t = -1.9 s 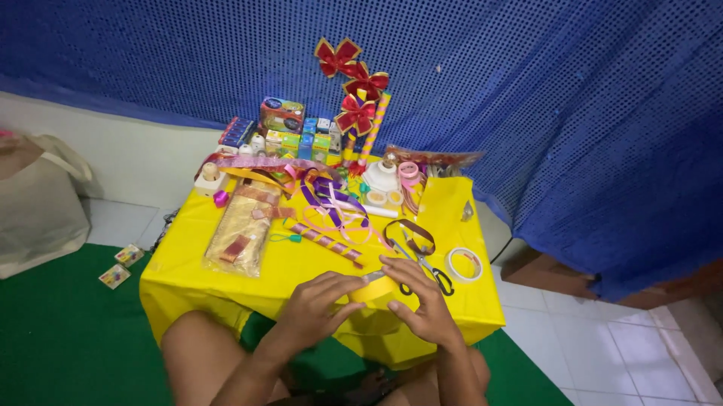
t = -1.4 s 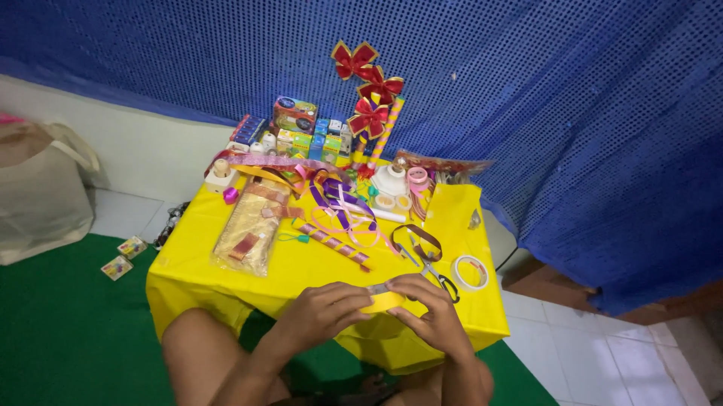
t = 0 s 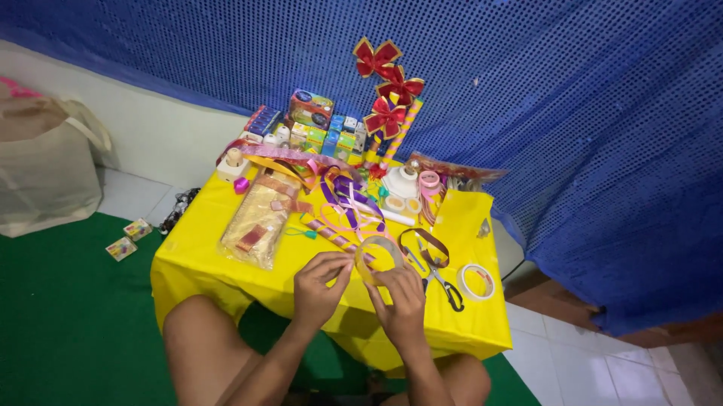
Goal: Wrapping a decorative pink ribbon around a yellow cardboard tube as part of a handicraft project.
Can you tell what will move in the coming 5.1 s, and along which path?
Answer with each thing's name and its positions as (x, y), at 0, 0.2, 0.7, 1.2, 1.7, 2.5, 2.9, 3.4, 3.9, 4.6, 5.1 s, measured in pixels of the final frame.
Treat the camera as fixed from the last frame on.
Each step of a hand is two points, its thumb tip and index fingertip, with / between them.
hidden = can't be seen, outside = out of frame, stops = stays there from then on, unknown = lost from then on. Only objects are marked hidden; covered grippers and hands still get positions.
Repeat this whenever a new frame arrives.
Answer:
yellow tape roll: (378, 261) (381, 259) (379, 258) (381, 256) (377, 262) (362, 279) (334, 254) (344, 256) stops
left hand: (351, 266)/(354, 258) (358, 267)/(358, 256) (351, 262)/(353, 257) (356, 261)/(357, 251) (350, 264)/(352, 261) (350, 294)/(358, 269) (332, 268)/(332, 257) (340, 270)/(342, 259) (344, 274)/(348, 263) stops
right hand: (366, 283)/(373, 278) (366, 282)/(374, 274) (365, 280)/(368, 273) (368, 277)/(374, 271) (371, 281)/(375, 269) (373, 281)/(368, 261) (427, 269)/(422, 263) (426, 270)/(423, 272) (423, 269)/(423, 270) (420, 265)/(425, 265) (419, 270)/(418, 240)

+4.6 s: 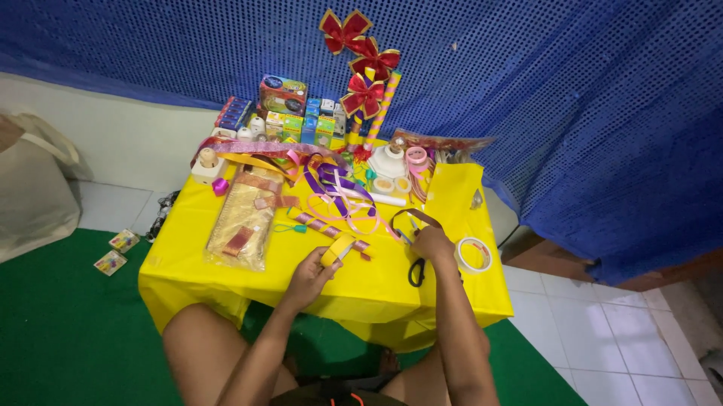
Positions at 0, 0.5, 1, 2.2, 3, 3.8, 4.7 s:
small metal cutter blade: (406, 237) (406, 237) (406, 237) (404, 227) (329, 267) (335, 264) (329, 259)
left hand: (336, 265)/(338, 254) (336, 266)/(338, 256) (336, 266)/(337, 257) (339, 273)/(337, 259) (317, 251)/(336, 259) (328, 255)/(333, 270) (327, 254)/(334, 269)
right hand: (413, 245)/(419, 244) (412, 252)/(409, 220) (407, 244)/(414, 244) (406, 239)/(402, 231) (338, 278)/(335, 270) (343, 273)/(341, 266) (337, 269)/(337, 263)

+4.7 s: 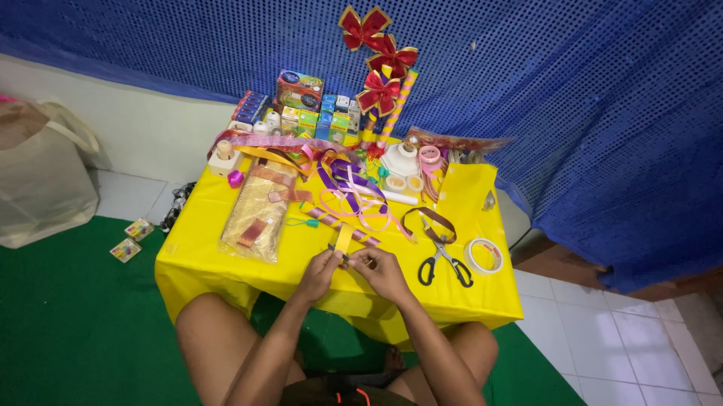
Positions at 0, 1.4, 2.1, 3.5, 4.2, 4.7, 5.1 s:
yellow tape roll: (343, 241) (340, 240) (337, 241) (383, 264) (402, 271) (411, 272) (411, 272)
small metal cutter blade: (341, 255) (347, 259) (369, 251) (420, 240) stops
left hand: (339, 250)/(346, 266) (334, 249)/(345, 263) (324, 246)/(338, 259) (341, 257)/(349, 241) (348, 259)/(352, 247) (353, 264)/(357, 250) (349, 259)/(356, 250)
right hand: (349, 265)/(349, 259) (355, 269)/(354, 266) (374, 263)/(373, 261) (395, 250)/(389, 245) (393, 260)/(389, 255) (359, 268)/(354, 267) (364, 266)/(362, 265)

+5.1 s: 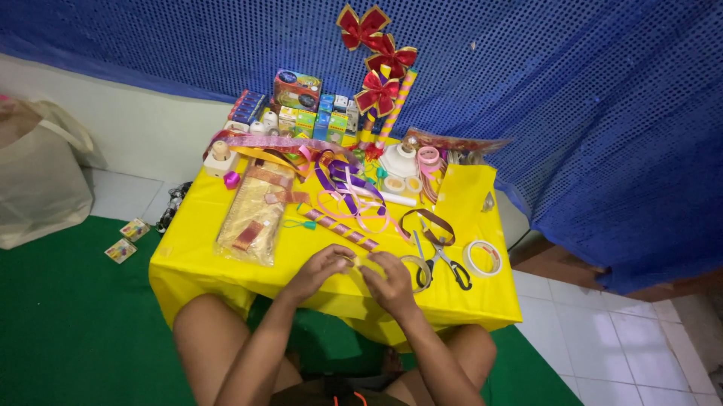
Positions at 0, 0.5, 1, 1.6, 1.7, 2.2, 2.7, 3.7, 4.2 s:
yellow tube wrapped in pink ribbon: (338, 228) (338, 228) (337, 226) (347, 212) (355, 196) (408, 135) (405, 141) (405, 148) (404, 148)
left hand: (346, 262)/(354, 253) (366, 255)/(375, 246) (364, 247)/(375, 243) (377, 232)/(388, 230) (382, 213)/(395, 211) (413, 142)/(411, 125) (408, 136)/(399, 118) (406, 146)/(407, 126) (405, 148)/(409, 130)
right hand: (362, 269)/(360, 268) (443, 260)/(448, 256) (443, 258)/(450, 252) (468, 195)/(475, 188) (478, 188)/(486, 179) (458, 175)/(489, 144) (401, 164)/(434, 128) (406, 173)/(436, 128) (404, 172)/(434, 127)

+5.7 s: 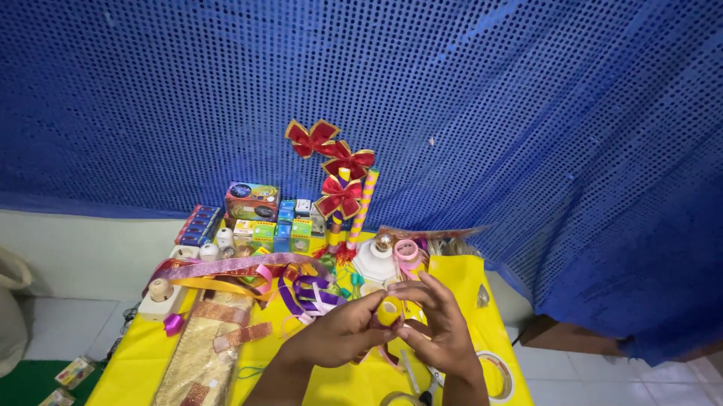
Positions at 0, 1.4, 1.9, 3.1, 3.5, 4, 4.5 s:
yellow tube wrapped in pink ribbon: (386, 315) (388, 320) (386, 312) (348, 272) (336, 271) (326, 262) (327, 253)
left hand: (398, 333)/(413, 294) (390, 342)/(402, 319) (388, 325)/(379, 308) (403, 295)/(386, 265) (400, 293)/(371, 252) (387, 287)/(362, 254) (380, 296)/(385, 297)
right hand: (399, 328)/(420, 273) (390, 333)/(400, 275) (385, 324)/(401, 269) (419, 278)/(447, 258) (406, 285)/(432, 260) (414, 283)/(434, 255) (406, 317)/(406, 312)

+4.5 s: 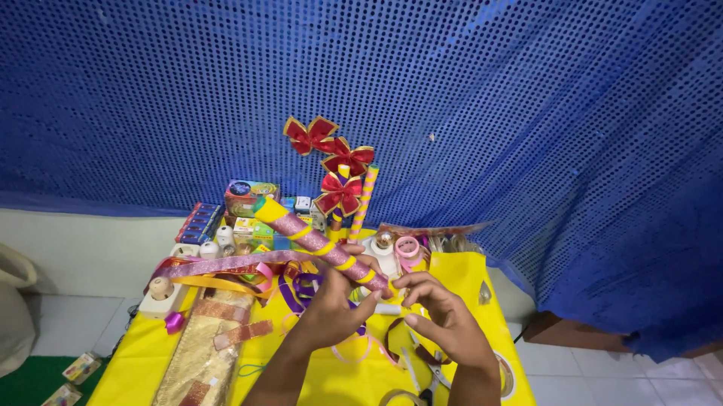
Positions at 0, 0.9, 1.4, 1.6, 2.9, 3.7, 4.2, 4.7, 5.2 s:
yellow tube wrapped in pink ribbon: (327, 249) (334, 263) (335, 264) (337, 262) (326, 265) (328, 293) (327, 288) (328, 285) (303, 343)
left hand: (379, 292)/(384, 294) (385, 295)/(380, 277) (386, 296)/(382, 275) (386, 296)/(380, 272) (390, 292)/(378, 265) (391, 289)/(379, 276) (387, 289)/(376, 275) (389, 294)/(378, 280) (339, 367)/(340, 360)
right hand: (406, 314)/(406, 309) (397, 299)/(403, 297) (396, 294)/(405, 291) (397, 292)/(404, 287) (399, 289)/(403, 278) (412, 277)/(409, 266) (421, 277)/(412, 262) (420, 294)/(418, 257) (347, 401)/(356, 372)

